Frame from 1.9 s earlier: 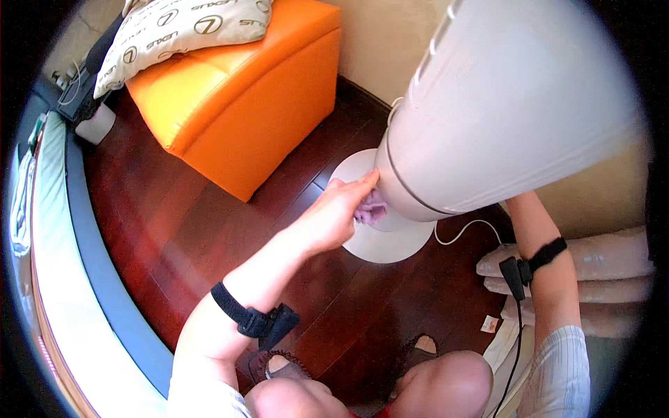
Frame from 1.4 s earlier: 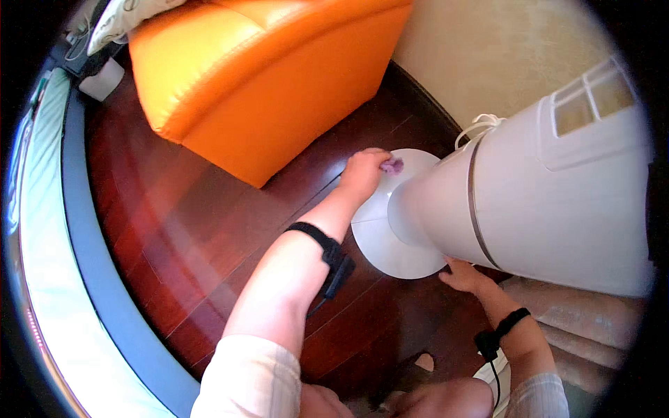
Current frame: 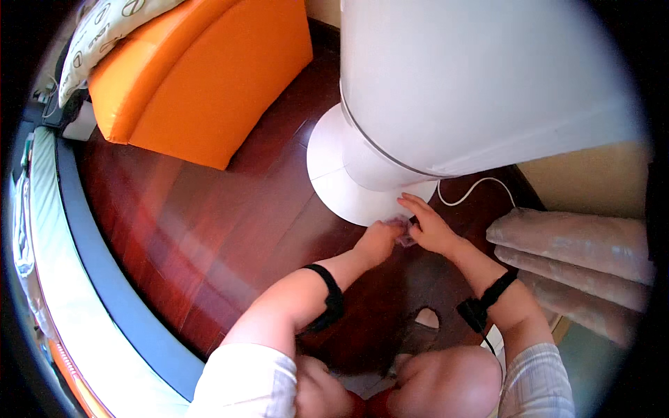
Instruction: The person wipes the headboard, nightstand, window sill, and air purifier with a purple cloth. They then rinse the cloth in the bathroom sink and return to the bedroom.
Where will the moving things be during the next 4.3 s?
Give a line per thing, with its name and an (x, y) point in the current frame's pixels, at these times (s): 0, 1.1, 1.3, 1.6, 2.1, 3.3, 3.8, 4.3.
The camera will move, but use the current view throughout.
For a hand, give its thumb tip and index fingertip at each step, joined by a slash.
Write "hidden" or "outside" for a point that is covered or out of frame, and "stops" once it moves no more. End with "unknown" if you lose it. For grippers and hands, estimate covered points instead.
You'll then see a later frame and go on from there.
purple cloth: (402, 230) (383, 225) (412, 191) (367, 222) (458, 152) (387, 198) (362, 198) (405, 220)
left hand: (392, 240)/(401, 227) (335, 230)/(337, 206) (336, 229)/(337, 202) (337, 231)/(333, 198) (336, 147)/(317, 128) (312, 51)/(334, 67) (318, 176)/(321, 180) (310, 187)/(313, 194)
right hand: (414, 228)/(401, 200) (392, 234)/(383, 221) (415, 207)/(409, 194) (381, 226)/(366, 215) (458, 158)/(457, 133) (396, 203)/(387, 186) (369, 212)/(361, 201) (400, 237)/(402, 215)

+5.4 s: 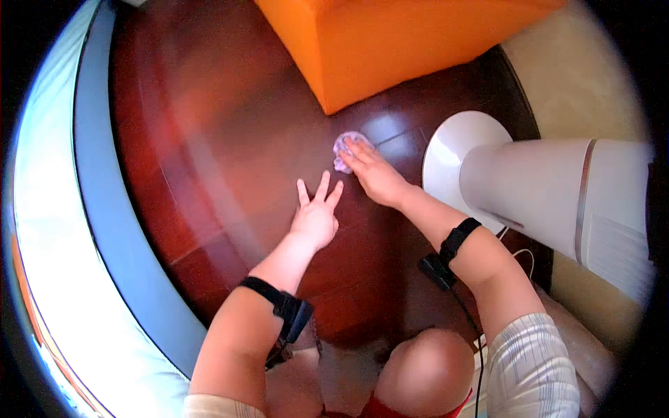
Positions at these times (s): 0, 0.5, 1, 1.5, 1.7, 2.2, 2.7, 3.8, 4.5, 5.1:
purple cloth: (350, 150) (380, 283) (384, 304) outside hidden hidden hidden hidden hidden hidden
left hand: (327, 219)/(340, 184) (334, 253)/(347, 226) (324, 299)/(328, 277) outside unknown
right hand: (364, 169)/(345, 153) (387, 291)/(376, 286) (390, 318)/(381, 300) outside unknown

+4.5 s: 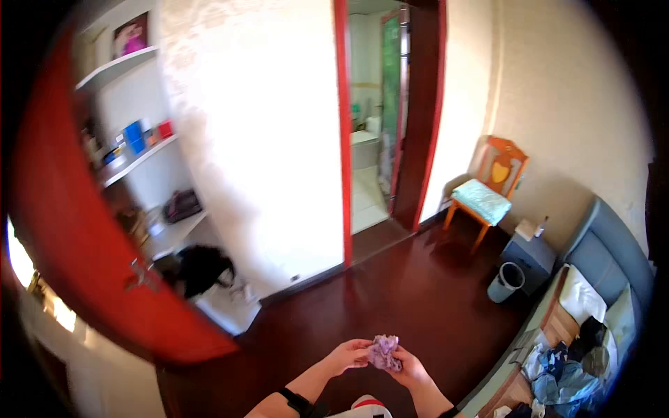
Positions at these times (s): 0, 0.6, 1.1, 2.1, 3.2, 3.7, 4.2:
purple cloth: (385, 353) (403, 216) (399, 160) (309, 134) (258, 162) stops
chrome faucet lever: hidden hidden hidden (254, 140) (247, 156) stops
left hand: (370, 350)/(373, 344) (396, 210)/(397, 213) (394, 156)/(395, 161) (301, 137)/(300, 142) (250, 161)/(249, 165) (255, 168)/(255, 169) (258, 168)/(259, 168)
right hand: (392, 353)/(382, 342) (406, 214)/(401, 212) (401, 157)/(397, 155) (308, 131)/(305, 133) (256, 161)/(255, 164) (259, 164)/(256, 166) (254, 159)/(254, 161)

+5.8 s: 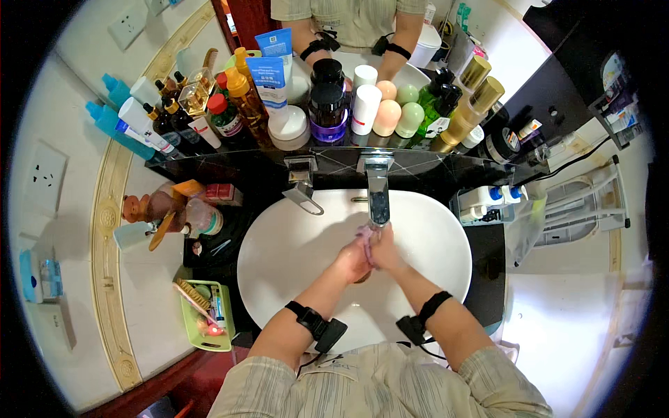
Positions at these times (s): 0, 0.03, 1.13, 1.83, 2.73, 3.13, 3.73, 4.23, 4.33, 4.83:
left hand: (367, 231)/(378, 235) (367, 232)/(378, 238) (343, 231)/(350, 240) (345, 233)/(353, 234) (368, 235)/(374, 252) (352, 230)/(358, 236) (368, 227)/(373, 234) (363, 225)/(374, 229) (356, 220)/(369, 223) (360, 235)/(354, 227)
right hand: (367, 230)/(370, 227) (370, 228)/(373, 225) (380, 247)/(381, 235) (367, 235)/(367, 233) (372, 230)/(369, 240) (374, 237)/(374, 238) (369, 241)/(366, 235) (369, 228)/(361, 225) (367, 230)/(360, 222) (377, 232)/(370, 236)

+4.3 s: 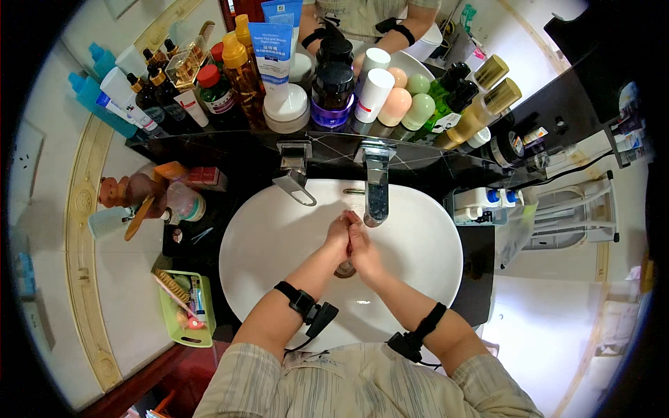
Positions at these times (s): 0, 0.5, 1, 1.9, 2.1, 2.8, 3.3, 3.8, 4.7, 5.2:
purple cloth: (357, 242) (356, 238) (355, 234) (353, 241) (357, 235) (350, 241) (348, 244) (344, 244) (328, 241) (328, 244)
left hand: (346, 212)/(359, 216) (349, 228)/(343, 220) (334, 229)/(333, 229) (346, 222)/(370, 225) (353, 225)/(368, 242) (349, 227)/(355, 232) (355, 239)/(359, 228) (341, 239)/(344, 231) (330, 227)/(334, 223) (332, 237)/(335, 226)
right hand: (358, 224)/(351, 215) (367, 226)/(360, 230) (369, 232)/(370, 219) (347, 240)/(351, 232) (355, 231)/(356, 229) (356, 256)/(355, 248) (366, 249)/(369, 231) (362, 234)/(363, 226) (369, 246)/(366, 242) (339, 254)/(340, 258)

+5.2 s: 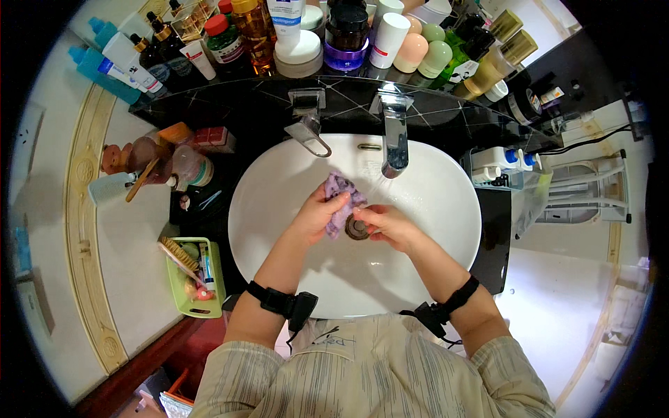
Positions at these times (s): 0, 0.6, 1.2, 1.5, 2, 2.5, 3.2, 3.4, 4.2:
purple cloth: (343, 203) (303, 188) (288, 188) (306, 192) (363, 195) (375, 199) (379, 203) (373, 196) (379, 199)
left hand: (347, 194)/(350, 184) (303, 174)/(299, 163) (283, 172)/(286, 164) (304, 176)/(309, 169) (356, 190)/(356, 180) (367, 182)/(384, 186) (372, 188)/(378, 201) (360, 177)/(371, 182) (372, 189)/(373, 193)
right hand: (354, 212)/(355, 218) (376, 206)/(379, 207) (380, 200)/(380, 193) (380, 197)/(380, 186) (386, 196)/(389, 184) (368, 195)/(367, 182) (378, 182)/(379, 182) (376, 193)/(377, 185) (388, 183)/(386, 181)

